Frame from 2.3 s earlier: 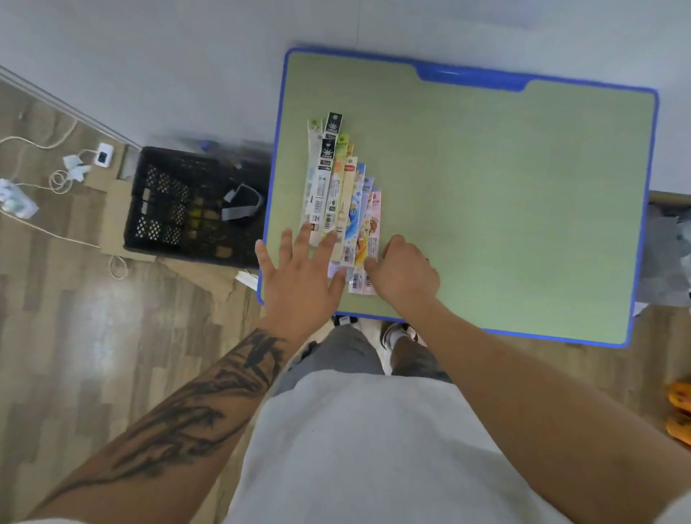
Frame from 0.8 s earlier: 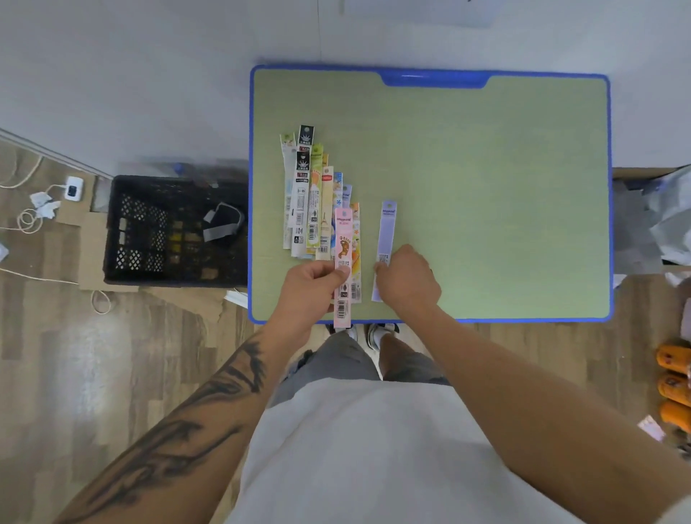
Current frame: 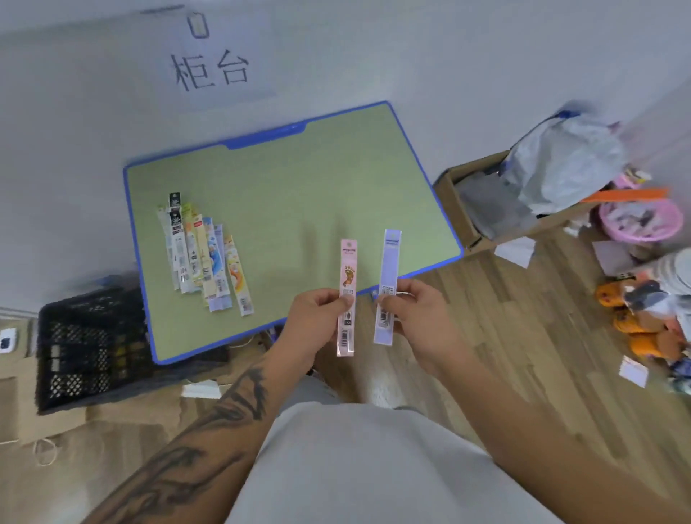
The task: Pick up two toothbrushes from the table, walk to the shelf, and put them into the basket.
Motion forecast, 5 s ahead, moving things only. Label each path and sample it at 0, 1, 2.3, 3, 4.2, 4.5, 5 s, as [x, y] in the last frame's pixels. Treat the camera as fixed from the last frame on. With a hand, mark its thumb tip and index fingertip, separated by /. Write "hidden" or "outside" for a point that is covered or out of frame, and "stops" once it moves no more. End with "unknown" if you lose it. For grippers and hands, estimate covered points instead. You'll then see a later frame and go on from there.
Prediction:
pink toothbrush pack with footprint picture: [347, 297] outside outside outside hidden hidden hidden
lavender toothbrush pack: [388, 286] outside outside outside hidden hidden hidden
left hand: [349, 300]/[354, 305] outside outside outside unknown
right hand: [381, 302]/[380, 295] outside outside outside unknown

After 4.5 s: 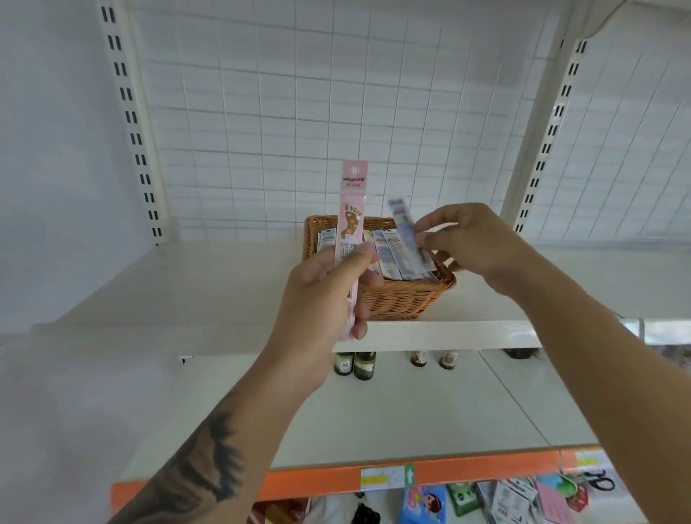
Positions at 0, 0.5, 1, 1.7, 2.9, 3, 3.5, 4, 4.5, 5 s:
pink toothbrush pack with footprint picture: [350, 246] [351, 273] [403, 287] [418, 247] hidden hidden hidden hidden hidden hidden
lavender toothbrush pack: [408, 238] [414, 256] [414, 256] hidden hidden hidden hidden hidden hidden hidden
left hand: [365, 249]/[376, 259] [356, 275]/[375, 281] [389, 305]/[415, 310] [330, 377]/[314, 319] outside outside unknown
right hand: [419, 236]/[417, 233] [435, 248]/[424, 251] [393, 350]/[398, 331] [429, 250]/[415, 250] outside outside unknown

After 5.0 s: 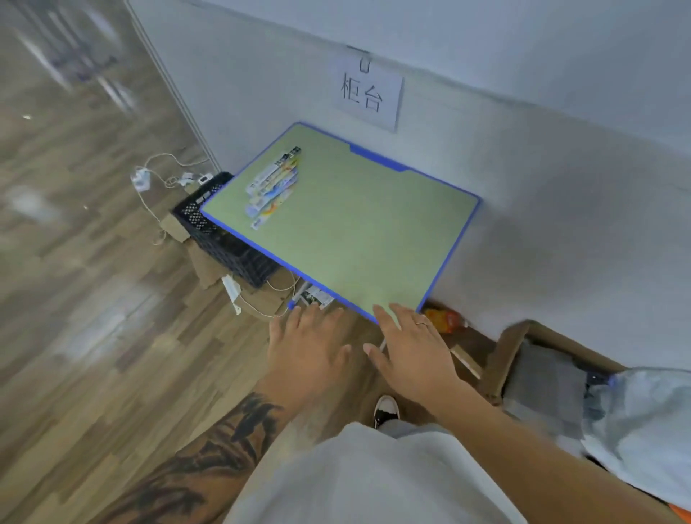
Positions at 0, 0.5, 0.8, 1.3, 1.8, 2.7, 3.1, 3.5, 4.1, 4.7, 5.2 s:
orange and white cartoon toothbrush pack: [272, 208] [272, 208] [272, 208] [272, 208] [282, 210] [232, 186] [234, 187] [266, 200] [265, 313] outside outside
cream toothbrush pack with red logo: [272, 189] [272, 189] [272, 189] [272, 189] [272, 189] [276, 185] [275, 175] [284, 199] [265, 340] outside outside
left hand: [349, 341]/[341, 303] [327, 270]/[316, 247] [295, 226]/[292, 207] [249, 189]/[257, 168] [252, 190]/[260, 179] [236, 177]/[238, 184] [240, 178]/[240, 185] [268, 196]/[270, 200] [264, 311]/[266, 318] outside outside
right hand: [367, 342]/[378, 305] [353, 275]/[359, 247] [323, 246]/[336, 224] [268, 202]/[285, 212] [281, 210]/[280, 213] [262, 191]/[277, 194] [260, 185]/[262, 184] [263, 205]/[267, 204] [246, 335]/[237, 341] outside outside

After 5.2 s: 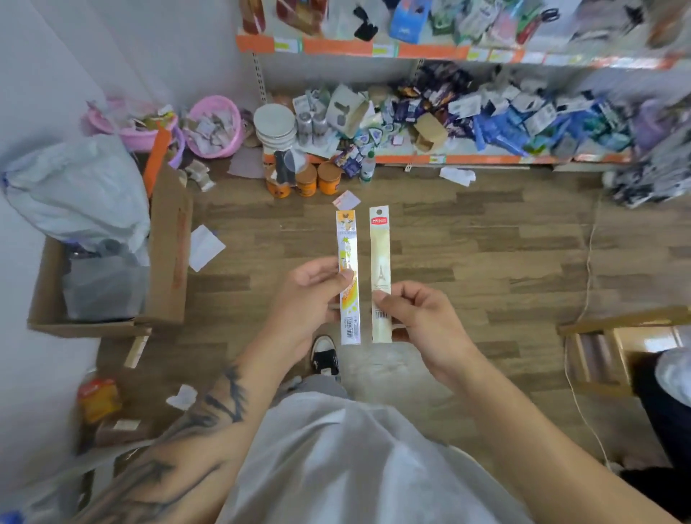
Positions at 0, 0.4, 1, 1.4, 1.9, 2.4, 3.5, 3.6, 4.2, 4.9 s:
orange and white cartoon toothbrush pack: [348, 277] [353, 177] outside outside outside outside outside outside outside outside
cream toothbrush pack with red logo: [380, 274] [379, 166] outside outside outside outside outside outside outside outside
left hand: [350, 278]/[352, 265] [354, 177]/[355, 170] outside outside outside outside outside outside outside outside
right hand: [372, 293]/[384, 310] [374, 185]/[379, 200] outside outside outside outside outside outside outside outside

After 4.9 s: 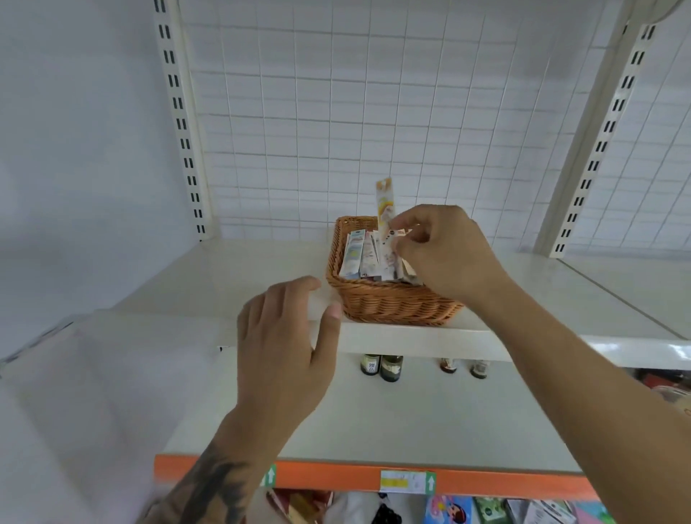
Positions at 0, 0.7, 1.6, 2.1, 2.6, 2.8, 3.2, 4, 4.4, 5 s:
orange and white cartoon toothbrush pack: [387, 225] [382, 253] hidden hidden hidden hidden hidden hidden hidden hidden
left hand: [331, 306]/[318, 288] [335, 345]/[323, 317] outside unknown
right hand: [399, 237]/[389, 224] [391, 274]/[400, 255] outside unknown

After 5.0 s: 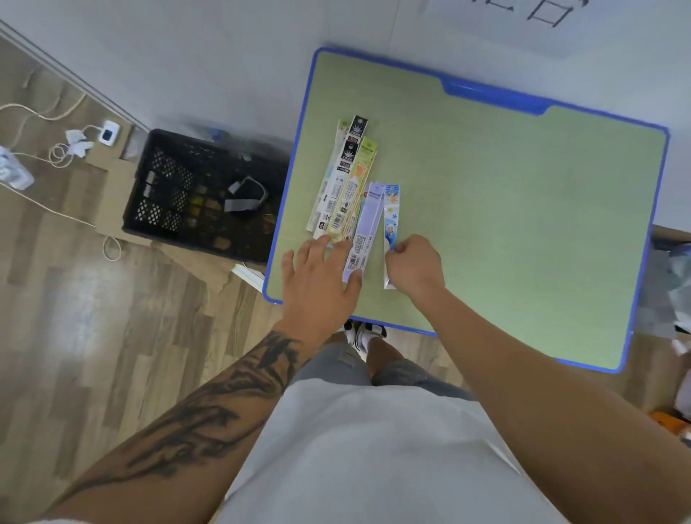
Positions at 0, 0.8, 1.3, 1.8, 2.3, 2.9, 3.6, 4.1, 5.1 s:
blue cartoon toothbrush pack: [391, 237] [321, 265] [347, 279] [465, 351] outside outside outside outside hidden
lavender toothbrush pack: [364, 232] [365, 234] [408, 248] [524, 373] outside outside outside outside hidden
left hand: [356, 269]/[345, 245] [329, 256]/[332, 262] [355, 272]/[355, 280] [467, 357]/[474, 355] outside outside outside outside unknown
right hand: [395, 254]/[395, 259] [353, 239]/[373, 256] [399, 256]/[407, 274] [508, 379]/[507, 394] outside outside outside outside unknown

